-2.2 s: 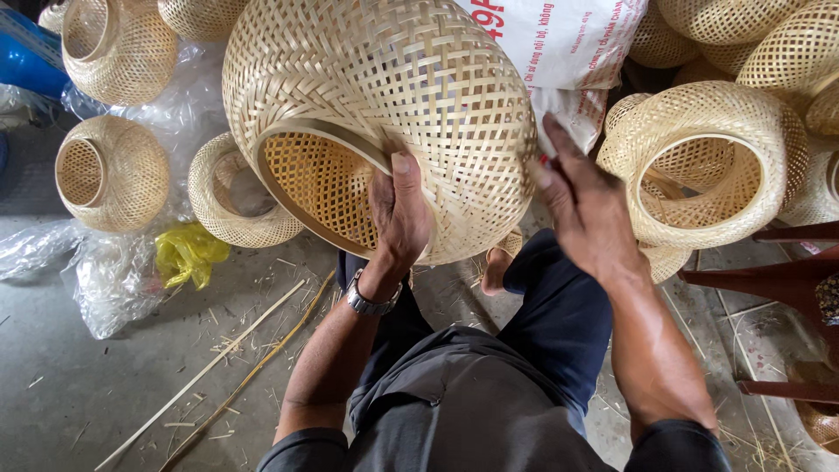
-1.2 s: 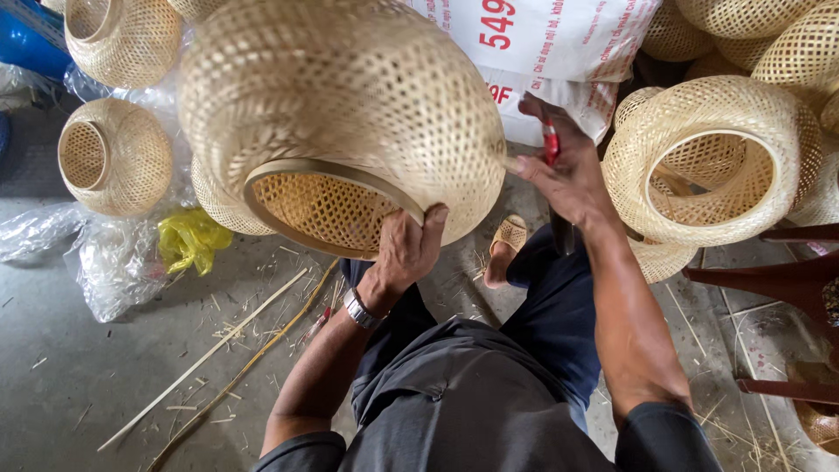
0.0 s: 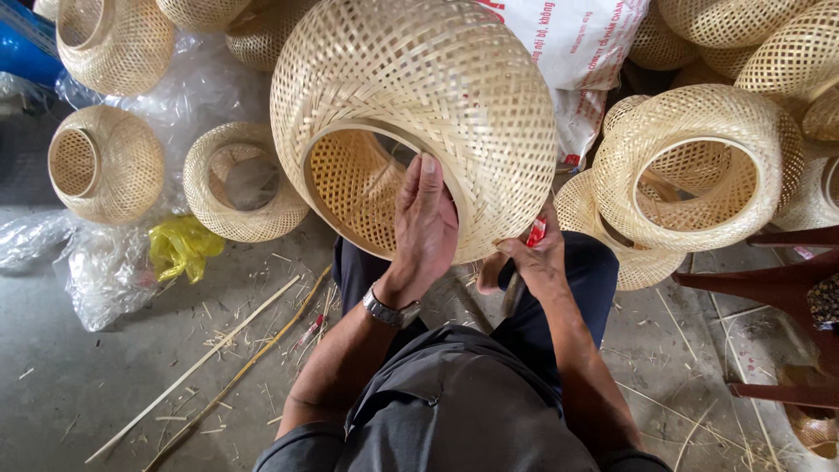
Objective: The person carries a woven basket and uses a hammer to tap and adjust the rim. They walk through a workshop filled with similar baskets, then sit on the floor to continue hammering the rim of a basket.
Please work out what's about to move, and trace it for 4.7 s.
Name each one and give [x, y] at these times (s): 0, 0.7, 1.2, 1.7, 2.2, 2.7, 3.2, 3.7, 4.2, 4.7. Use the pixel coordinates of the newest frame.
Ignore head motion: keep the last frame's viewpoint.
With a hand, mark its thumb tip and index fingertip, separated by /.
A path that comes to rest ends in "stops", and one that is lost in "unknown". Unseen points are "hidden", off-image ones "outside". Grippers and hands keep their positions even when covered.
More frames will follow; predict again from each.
large woven bamboo lampshade basket: [414, 128] [404, 105] [415, 120] [409, 130] [401, 129] [383, 135] [394, 144] [419, 152] [477, 171] [478, 168]
metal hand tool with small red bottle: [530, 249] [528, 252] [518, 237] [565, 220] [542, 234] [537, 228] [568, 161] [570, 185] [561, 216] [537, 240]
left hand: [423, 166]/[447, 147] [382, 157]/[403, 172] [342, 161]/[376, 153] [317, 163]/[346, 147] [329, 174]/[346, 160] [331, 171]/[348, 159] [334, 175]/[351, 166] [337, 186]/[353, 179] [307, 206]/[318, 198] [442, 138]/[458, 135]
right hand: [501, 241]/[526, 193] [508, 230]/[511, 212] [476, 225]/[504, 159] [532, 191]/[540, 173] [568, 183]/[533, 194] [562, 174]/[539, 176] [529, 145]/[555, 150] [539, 164]/[555, 164] [544, 198]/[556, 197] [525, 222]/[538, 217]

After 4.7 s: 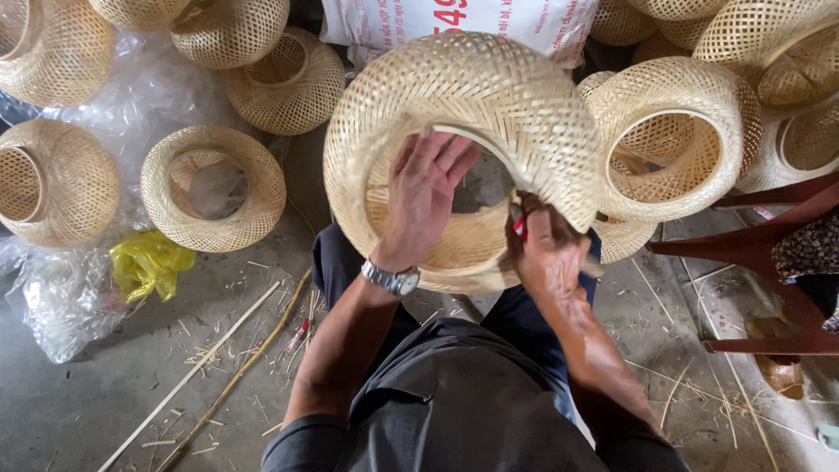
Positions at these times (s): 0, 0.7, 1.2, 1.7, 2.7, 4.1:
large woven bamboo lampshade basket: [461, 160] [419, 125] [383, 126] [339, 106] [330, 131] [337, 140]
metal hand tool with small red bottle: [527, 228] [568, 220] [547, 210] [497, 202] [534, 227] [482, 210]
left hand: [423, 131]/[438, 127] [402, 88]/[426, 63] [431, 106]/[392, 46] [412, 105]/[334, 51] [360, 111]/[306, 74] [367, 105]/[334, 67]
right hand: [514, 211]/[527, 205] [537, 198]/[559, 149] [540, 169]/[537, 147] [486, 203]/[516, 145] [536, 172]/[547, 138] [477, 217]/[489, 151]

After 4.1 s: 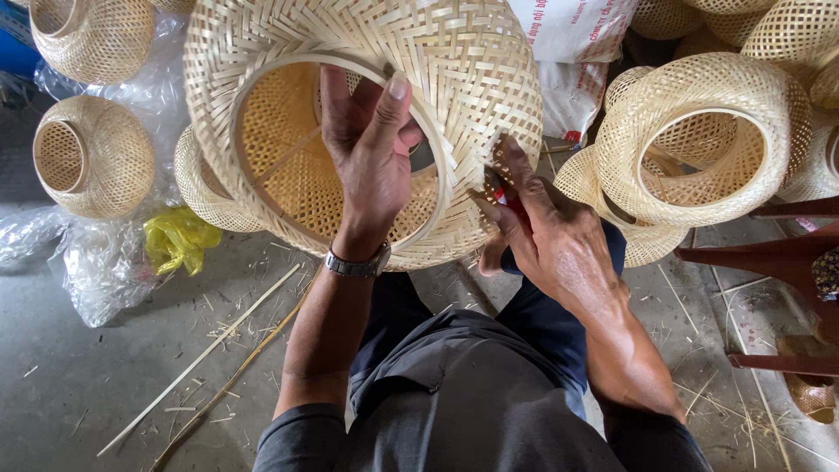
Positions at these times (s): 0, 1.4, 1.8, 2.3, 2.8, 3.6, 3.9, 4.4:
large woven bamboo lampshade basket: [363, 121] [317, 115] [294, 109] [305, 112] [306, 116] [315, 112] [318, 111] [323, 104]
metal hand tool with small red bottle: [505, 199] [511, 188] [492, 182] [525, 180] [495, 212] [474, 260] [478, 260] [500, 240]
left hand: [394, 86]/[364, 46] [370, 93]/[337, 45] [389, 112]/[333, 43] [385, 120]/[339, 51] [391, 121]/[345, 51] [393, 143]/[340, 80] [389, 145]/[340, 80] [392, 147]/[347, 86]
right hand: [499, 206]/[516, 139] [494, 191]/[516, 136] [478, 192]/[500, 128] [483, 174]/[503, 123] [462, 219]/[475, 150] [440, 276]/[454, 170] [442, 277]/[453, 172] [463, 257]/[475, 147]

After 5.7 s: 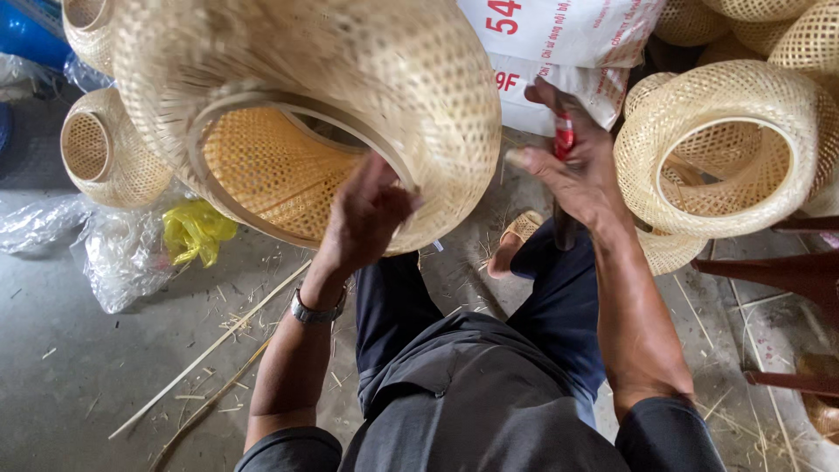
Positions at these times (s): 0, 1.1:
large woven bamboo lampshade basket: [309, 111] [377, 148]
metal hand tool with small red bottle: [564, 155] [534, 206]
left hand: [420, 199]/[410, 148] [382, 161]/[390, 132]
right hand: [510, 158]/[538, 86] [487, 209]/[514, 139]

